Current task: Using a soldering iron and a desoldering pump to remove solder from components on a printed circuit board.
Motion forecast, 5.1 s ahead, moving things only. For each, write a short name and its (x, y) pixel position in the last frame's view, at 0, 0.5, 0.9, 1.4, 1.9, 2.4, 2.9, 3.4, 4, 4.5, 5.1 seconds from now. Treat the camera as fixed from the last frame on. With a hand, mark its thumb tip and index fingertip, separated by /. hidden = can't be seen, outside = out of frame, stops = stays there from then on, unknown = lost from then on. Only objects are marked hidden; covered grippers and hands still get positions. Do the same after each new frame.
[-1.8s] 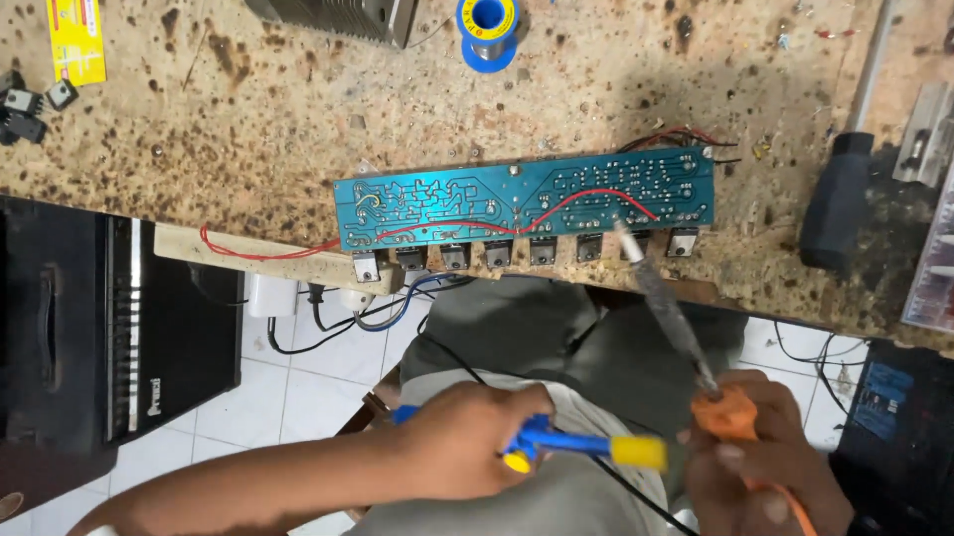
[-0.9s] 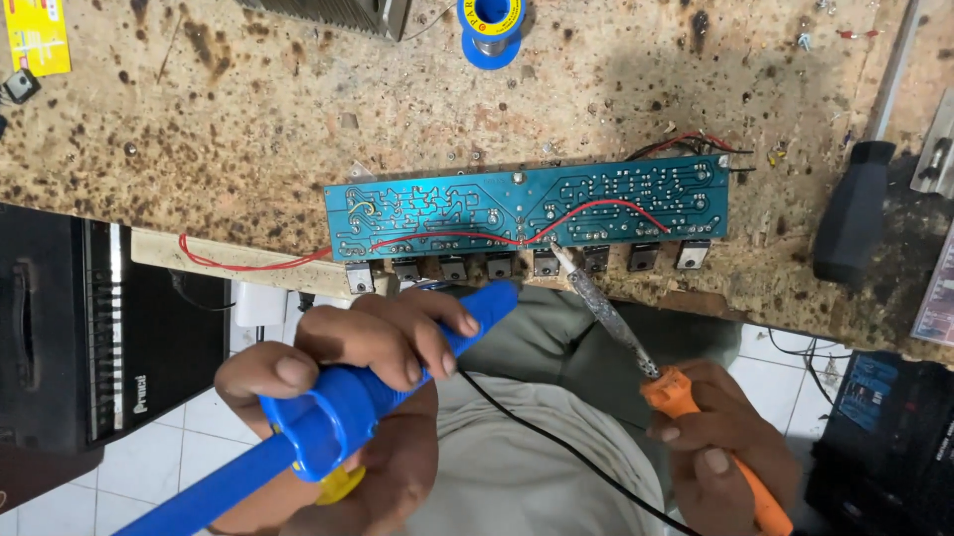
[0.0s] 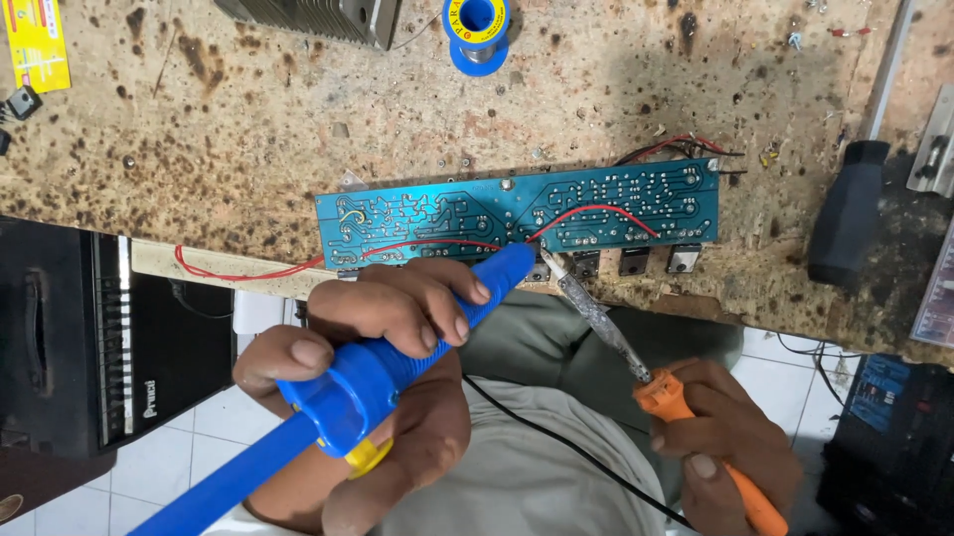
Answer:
orange-handled soldering iron: (659, 393) (666, 399) (805, 423) (622, 502) (695, 420) (652, 401) (648, 398) (659, 387) (658, 389) (657, 387) (804, 468)
blue and yellow desoldering pump: (343, 395) (349, 383) (542, 497) (521, 496) (468, 407) (451, 289) (389, 308) (265, 430) (304, 431) (390, 477) (417, 481)
left hand: outside/(317, 365) (349, 524)/(343, 325) outside/(536, 479) (576, 516)/(567, 508) (499, 426)/(485, 389) (492, 275)/(458, 260) (468, 316)/(415, 283) outside/(232, 396) outside/(274, 401) outside/(361, 467) outside/(450, 432)
right hand: (704, 447)/(656, 442) (706, 461)/(660, 438) (780, 428)/(753, 407) outside (741, 479)/(698, 446) (693, 458)/(652, 431) (697, 454)/(647, 431) (712, 439)/(662, 429) (707, 445)/(660, 433) (710, 435)/(667, 425) outside/(813, 533)

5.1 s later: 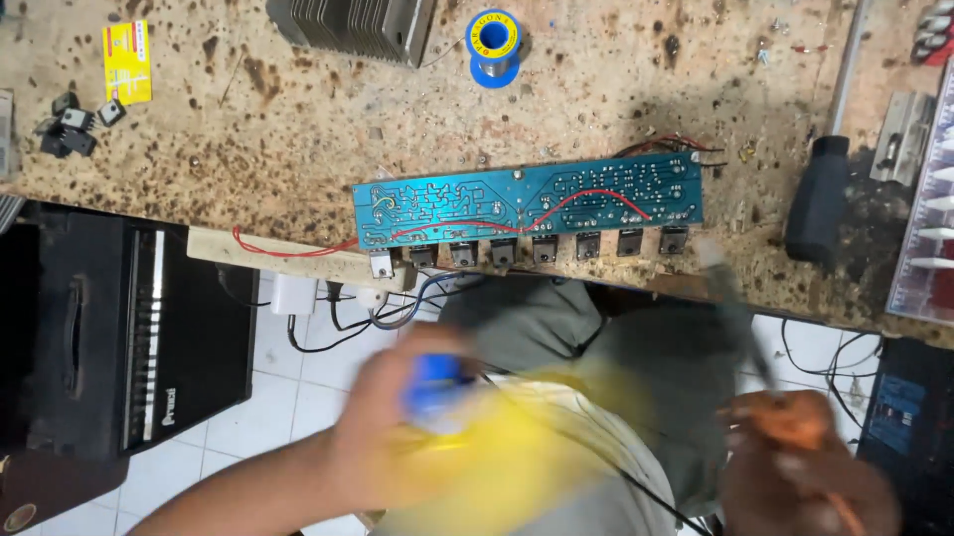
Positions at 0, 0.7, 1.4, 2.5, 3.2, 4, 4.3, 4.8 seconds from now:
orange-handled soldering iron: (786, 415) (628, 438) (675, 191) (581, 400) (518, 390) (515, 394) (517, 391) (586, 402)
blue and yellow desoldering pump: (440, 395) (550, 480) (397, 284) (402, 225) (430, 224) (443, 214) (440, 211) (448, 160)
left hand: (473, 465)/(468, 360) (529, 472)/(548, 444) (396, 306)/(409, 229) (406, 265)/(399, 239) (418, 262)/(444, 219) (434, 271)/(453, 208) (432, 271)/(449, 211) (451, 223)/(453, 157)
right hand: (797, 507)/(795, 472) (628, 516)/(625, 501) (570, 281)/(630, 231) (613, 456)/(584, 441) (536, 433)/(525, 434) (546, 431)/(530, 438) (536, 435)/(531, 438) (607, 455)/(589, 441)

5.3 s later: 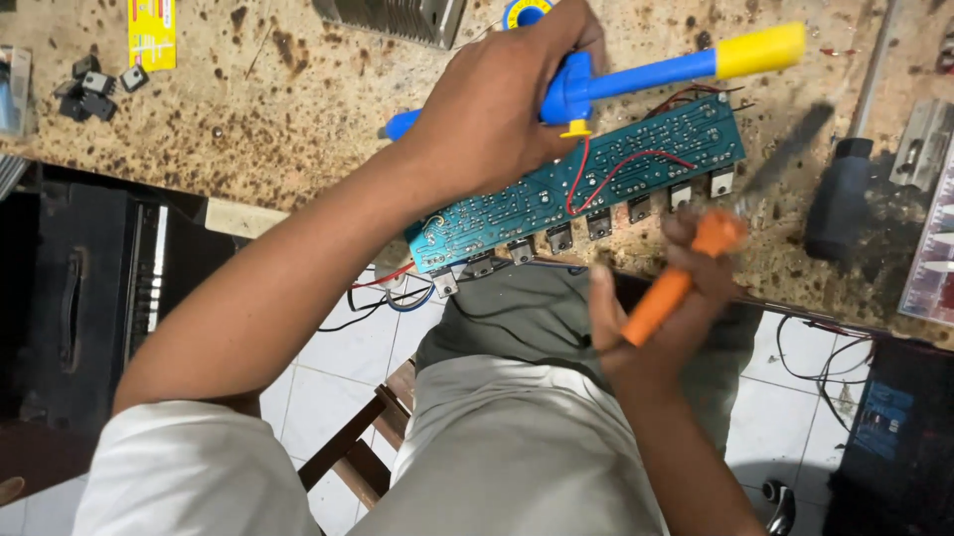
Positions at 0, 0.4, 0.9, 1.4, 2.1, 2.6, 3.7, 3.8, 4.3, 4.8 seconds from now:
orange-handled soldering iron: (718, 229) (693, 161) (714, 273) (632, 356) (653, 346) (665, 335) (661, 339) (660, 340) (732, 376) (773, 409)
blue and yellow desoldering pump: (575, 91) (584, 96) (334, 58) (271, 237) (304, 217) (313, 215) (401, 189) (425, 202) (419, 241) (558, 447)
left hand: (567, 146)/(584, 81) (581, 143)/(589, 80) (436, 55)/(391, 5) (220, 291)/(277, 189) (256, 265)/(307, 188) (268, 256)/(317, 186) (361, 167)/(411, 156) (400, 180)/(443, 168) (417, 282)/(432, 203) (530, 471)/(538, 417)
right hand: (607, 268)/(670, 253) (579, 204)/(642, 193) (680, 343)/(687, 306) (654, 408)/(630, 395) (681, 395)/(659, 394) (703, 382)/(676, 381) (694, 386)/(670, 391) (693, 387)/(667, 391) (754, 447)/(726, 421) (786, 482)/(762, 425)

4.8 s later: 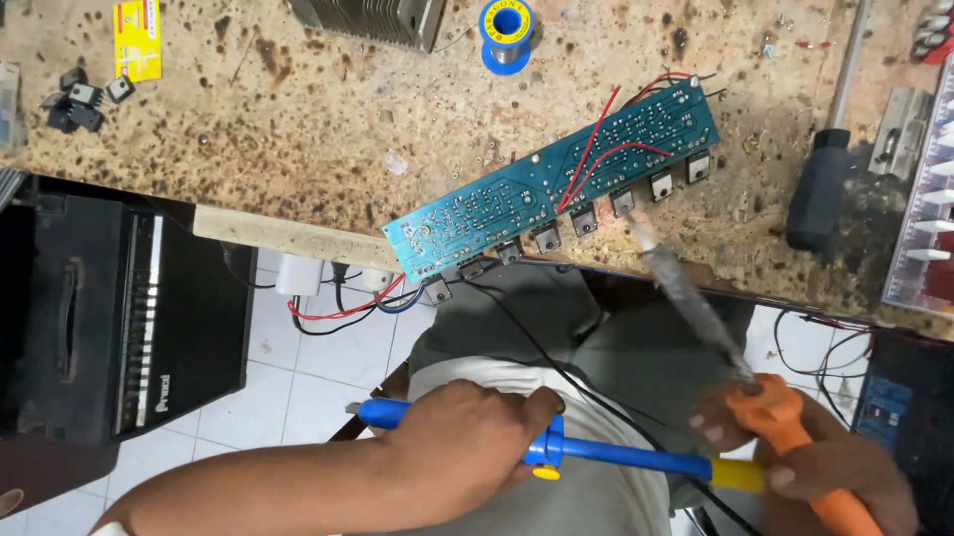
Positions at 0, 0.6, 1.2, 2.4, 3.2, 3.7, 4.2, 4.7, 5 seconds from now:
orange-handled soldering iron: (762, 402) (662, 395) (636, 346) (627, 352) (635, 343) (632, 342) (634, 342) (635, 344) (709, 393)
blue and yellow desoldering pump: (550, 445) (548, 442) (414, 299) (422, 269) (269, 318) (346, 162) (393, 123) (444, 122) (405, 216)
left hand: (523, 470)/(530, 416) (531, 460)/(545, 427) (438, 282)/(425, 250) (444, 261)/(433, 225) (353, 282)/(318, 268) (285, 250)/(359, 120) (346, 185)/(405, 89) (450, 171)/(465, 108) (385, 277)/(436, 195)
right hand: (775, 475)/(751, 417) (705, 417)/(658, 371) (672, 383)/(655, 347) (661, 393)/(640, 368) (670, 384)/(655, 351) (665, 385)/(648, 353) (668, 384)/(650, 354) (669, 386)/(646, 357) (741, 457)/(737, 416)

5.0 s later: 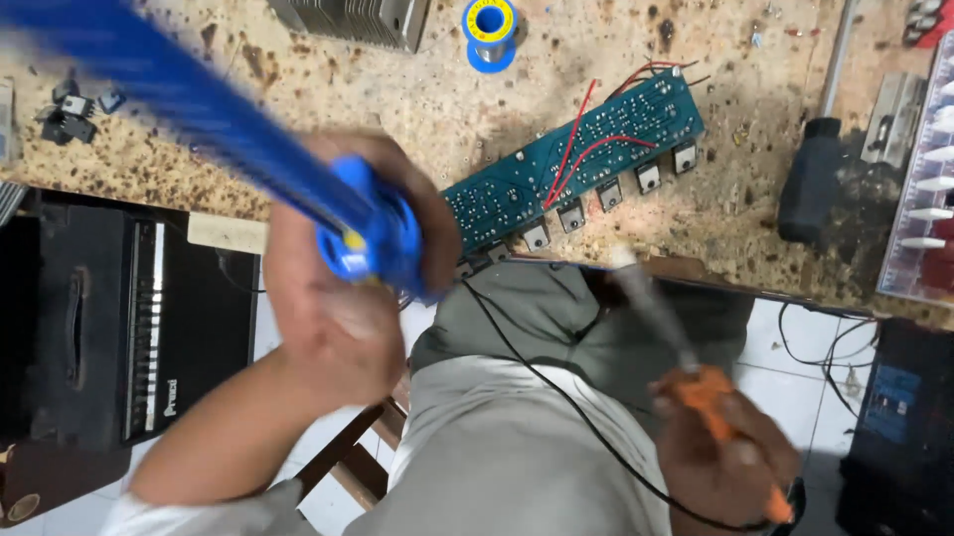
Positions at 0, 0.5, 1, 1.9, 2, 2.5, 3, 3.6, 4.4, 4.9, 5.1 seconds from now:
orange-handled soldering iron: (699, 386) (738, 357) (588, 409) (653, 351) (638, 341) (636, 341) (630, 329) (615, 335) stops
blue and yellow desoldering pump: (358, 220) (496, 416) (523, 448) (419, 297) (412, 286) (417, 275) (419, 274) (383, 225) (360, 211) (306, 204) (309, 205)
left hand: (323, 282)/(398, 197) (484, 449)/(481, 404) (482, 444)/(508, 430) (458, 292)/(439, 284) (453, 278)/(439, 271) (457, 269)/(447, 261) (464, 267)/(447, 260) (447, 220)/(420, 212) (399, 192)/(390, 196) (281, 216)/(320, 177) (280, 215)/(325, 179)
right hand: (732, 449)/(727, 408) (761, 447)/(738, 398) (628, 491)/(584, 463) (682, 403)/(651, 383) (667, 382)/(639, 375) (667, 376)/(636, 374) (664, 369)/(636, 364) (637, 380)/(610, 375) stops

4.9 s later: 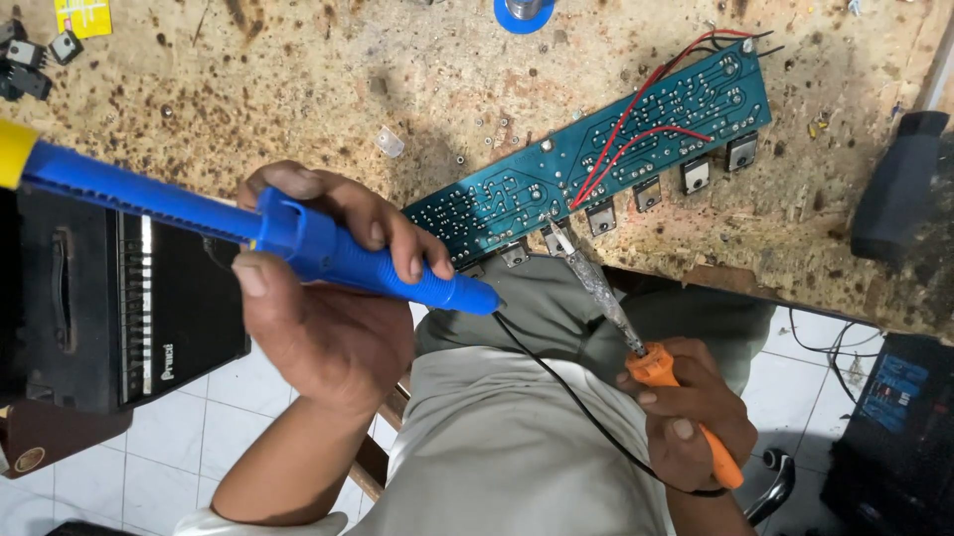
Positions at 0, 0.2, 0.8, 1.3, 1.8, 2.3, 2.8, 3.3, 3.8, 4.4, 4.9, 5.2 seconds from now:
orange-handled soldering iron: (650, 365) (647, 363) (648, 373) (641, 367) (645, 368) (651, 384) (831, 432) (635, 439) (659, 392) (649, 369) (655, 352) (666, 344)
blue and yellow desoldering pump: (291, 235) (295, 234) (284, 238) (249, 251) (327, 205) (412, 197) (530, 474) (523, 476) (466, 402) (380, 306) stops
left hand: (255, 263)/(310, 191) (253, 259)/(316, 192) (241, 269)/(305, 195) (177, 325)/(243, 195) (275, 304)/(322, 153) (443, 264)/(417, 142) (511, 510)/(537, 447) (552, 483)/(566, 470) (484, 413)/(479, 388) (418, 293)/(387, 291) (422, 289)/(388, 280) (422, 288)/(392, 280)
right hand: (680, 417)/(645, 401) (677, 417)/(642, 401) (678, 428)/(640, 409) (670, 421)/(637, 409) (671, 424)/(635, 410) (673, 447)/(637, 420) (867, 534)/(822, 486) (645, 506)/(605, 425) (704, 454)/(666, 422) (693, 424)/(658, 400) (696, 400)/(662, 385) (716, 389)/(681, 377)

